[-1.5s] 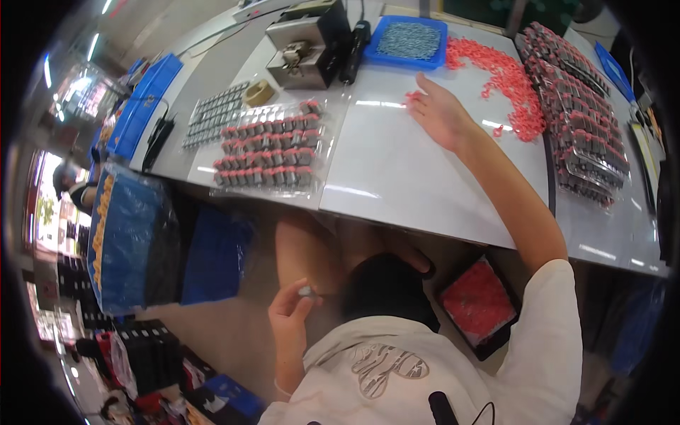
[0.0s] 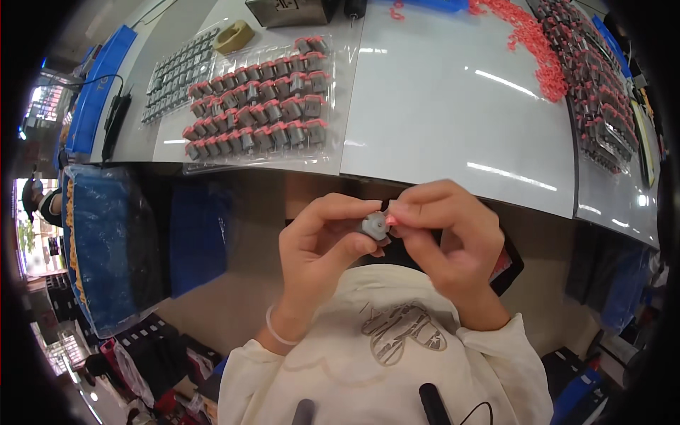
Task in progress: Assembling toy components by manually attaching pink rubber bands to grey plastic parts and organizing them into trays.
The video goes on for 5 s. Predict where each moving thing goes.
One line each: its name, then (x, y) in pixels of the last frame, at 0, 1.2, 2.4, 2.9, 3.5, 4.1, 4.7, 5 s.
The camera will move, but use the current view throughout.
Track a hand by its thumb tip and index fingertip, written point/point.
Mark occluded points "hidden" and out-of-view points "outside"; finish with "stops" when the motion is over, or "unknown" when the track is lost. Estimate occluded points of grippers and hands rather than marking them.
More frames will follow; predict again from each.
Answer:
pink plastic cap: (391, 220) (410, 247) (394, 260) (385, 245) (385, 237) (383, 243) (377, 237) (379, 205)
small grey motor: (375, 226) (391, 259) (390, 253) (389, 252) (374, 238) (368, 246) (372, 246) (370, 214)
left hand: (371, 242)/(370, 205) (390, 273)/(389, 241) (389, 258)/(386, 234) (387, 263)/(376, 229) (383, 251)/(365, 218) (382, 260)/(363, 227) (373, 267)/(356, 231) (370, 227)/(361, 195)
right hand: (402, 226)/(396, 215) (416, 253)/(400, 230) (402, 259)/(408, 233) (385, 266)/(393, 226) (373, 248)/(382, 208) (370, 272)/(378, 223) (379, 276)/(368, 229) (369, 247)/(371, 192)

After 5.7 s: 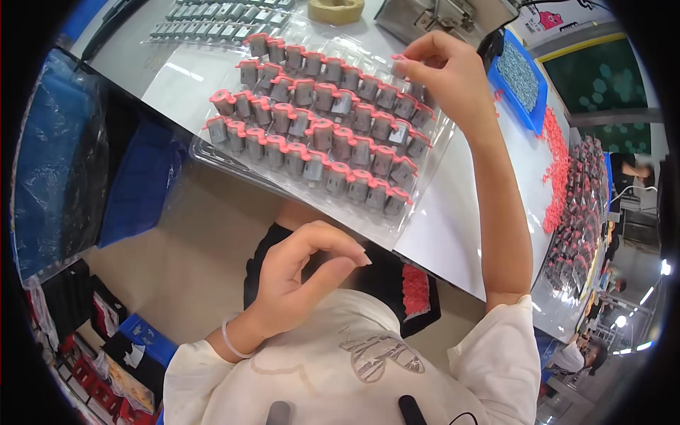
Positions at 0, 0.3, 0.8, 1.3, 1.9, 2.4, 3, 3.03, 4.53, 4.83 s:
pink plastic cap: (401, 58) (405, 72) (406, 69) (404, 74) stops
small grey motor: (401, 69) (402, 82) (404, 78) (402, 84) stops
left hand: (347, 266)/(352, 251) (336, 256)/(343, 245) (211, 159)/(224, 150) (184, 15)/(195, 4) (184, 28)/(187, 17) (175, 40)/(183, 23) (173, 39)/(184, 25) (173, 39)/(183, 25) (185, 22)/(182, 23) (169, 40)/(180, 21)
right hand: (402, 65)/(411, 59) (406, 75)/(417, 75) (418, 79)/(420, 71) (465, 253)/(463, 245) (458, 258)/(460, 245) (462, 254)/(462, 243) stops

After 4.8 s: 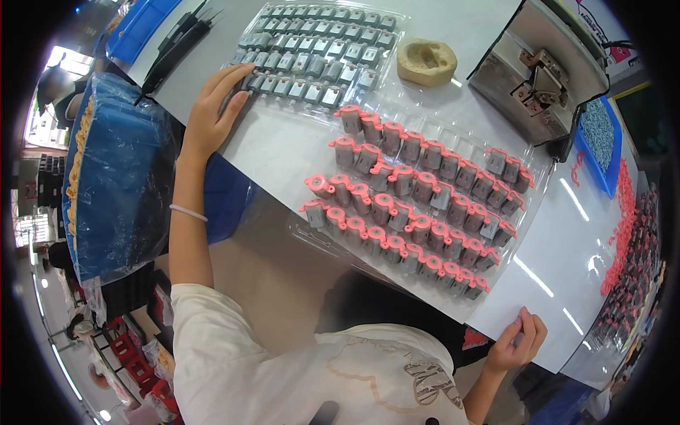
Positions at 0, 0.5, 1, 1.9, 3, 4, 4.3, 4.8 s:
left hand: (243, 91)/(251, 69) (242, 89)/(242, 71) (223, 90)/(233, 76) (253, 92)/(257, 71) (265, 69)/(250, 72) (262, 82)/(257, 66) (259, 87)/(254, 72) (265, 88)/(250, 75)

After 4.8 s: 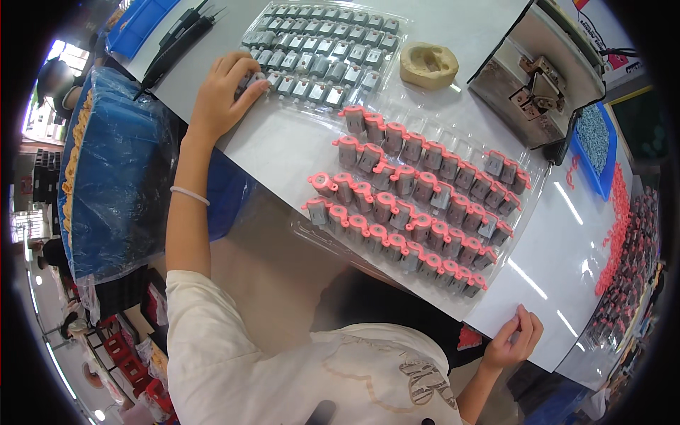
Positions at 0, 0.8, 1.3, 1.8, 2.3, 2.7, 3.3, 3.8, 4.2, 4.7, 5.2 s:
small grey motor: hidden (188, 106) (475, 298) (547, 288) (516, 299) (514, 295) hidden hidden hidden hidden hidden
small grey motor: hidden (215, 148) (460, 351) (533, 311) (527, 309) (522, 310) (528, 314) (532, 312) (540, 305) (539, 314) (536, 322)
small grey motor: hidden (201, 133) (462, 337) (540, 311) (540, 301) (536, 301) (542, 305) (543, 309) (548, 313) stops
small grey motor: hidden (189, 125) (460, 319) (515, 303) (540, 293) (537, 291) (539, 296) (539, 302) (557, 310) stops
left hand: (268, 85)/(253, 71) (172, 86)/(208, 85) (464, 276)/(493, 284) (557, 297)/(559, 277) (512, 306)/(530, 296) (503, 303)/(522, 293) (506, 316)/(527, 302) (529, 321)/(549, 303) (533, 312)/(547, 303) (535, 315)/(539, 301) (520, 326)/(551, 317)
right hand: (520, 321)/(524, 308) (521, 317)/(524, 306) (512, 322)/(522, 312) (529, 314)/(546, 299) (533, 310)/(547, 295) (530, 311)/(544, 297) (538, 314)/(553, 299) (540, 319)/(554, 301) (548, 320)/(563, 308) stops

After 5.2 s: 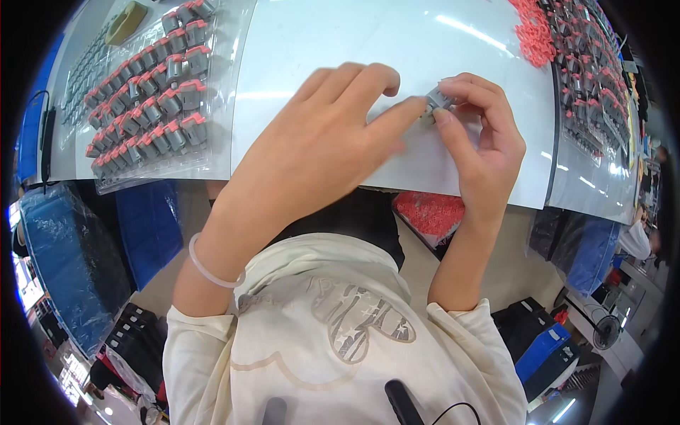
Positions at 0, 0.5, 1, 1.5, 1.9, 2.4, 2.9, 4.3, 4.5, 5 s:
small grey motor: hidden (316, 119) (324, 130) (332, 140) hidden hidden hidden hidden hidden (332, 141)
small grey motor: (402, 126) (410, 141) (385, 135) (361, 130) (361, 130) (372, 125) (369, 133) hidden hidden (352, 133)
small grey motor: (429, 110) (430, 118) (428, 118) (428, 121) (429, 120) (419, 124) (388, 130) (391, 131) (387, 130) (384, 129)
small grey motor: (440, 99) (437, 103) (435, 102) (434, 104) (436, 103) (427, 108) (408, 123) (402, 130) stops
left hand: (379, 148)/(419, 102) (406, 155)/(407, 124) (368, 136)/(370, 125) (345, 170)/(354, 113) (372, 150)/(375, 100) (382, 154)/(391, 99) (385, 155)/(397, 97) (388, 152)/(393, 92) (388, 154)/(389, 90) (59, 129)/(62, 112)
right hand: (443, 118)/(447, 90) (443, 120)/(447, 96) (442, 120)/(446, 99) (441, 120)/(442, 98) (441, 121)/(442, 94) (433, 125)/(431, 93) (412, 147)/(409, 120) (414, 105)/(412, 102) (408, 108)/(403, 96) (460, 134)/(461, 113)

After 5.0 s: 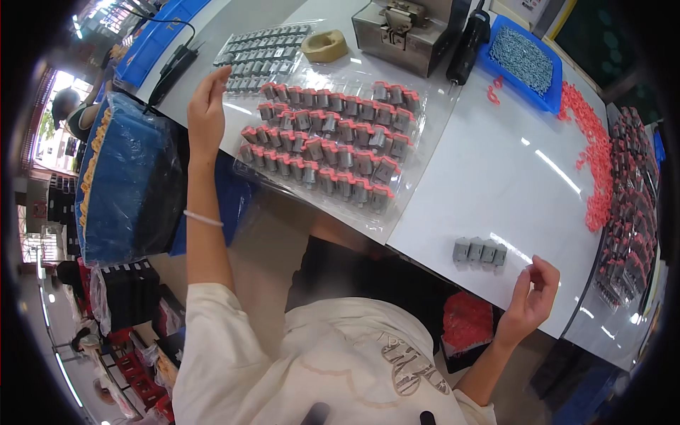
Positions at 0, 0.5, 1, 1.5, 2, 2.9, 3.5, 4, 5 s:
small grey motor: hidden hidden hidden hidden hidden hidden (532, 281) (523, 282) (505, 261)
left hand: (225, 80)/(233, 67) (245, 88)/(249, 74) (245, 81)/(250, 74) (251, 74)/(245, 73) (248, 77)/(241, 80) (458, 227)/(457, 240) (503, 274)/(523, 242) (485, 277)/(505, 252) (493, 282)/(515, 250)
right hand: (528, 271)/(535, 258) (526, 273)/(527, 263) (530, 273)/(532, 261) (531, 272)/(532, 262) (530, 271)/(532, 260) (508, 291)/(500, 270) (530, 283)/(542, 260) (523, 291)/(543, 271) (532, 273)/(542, 250)

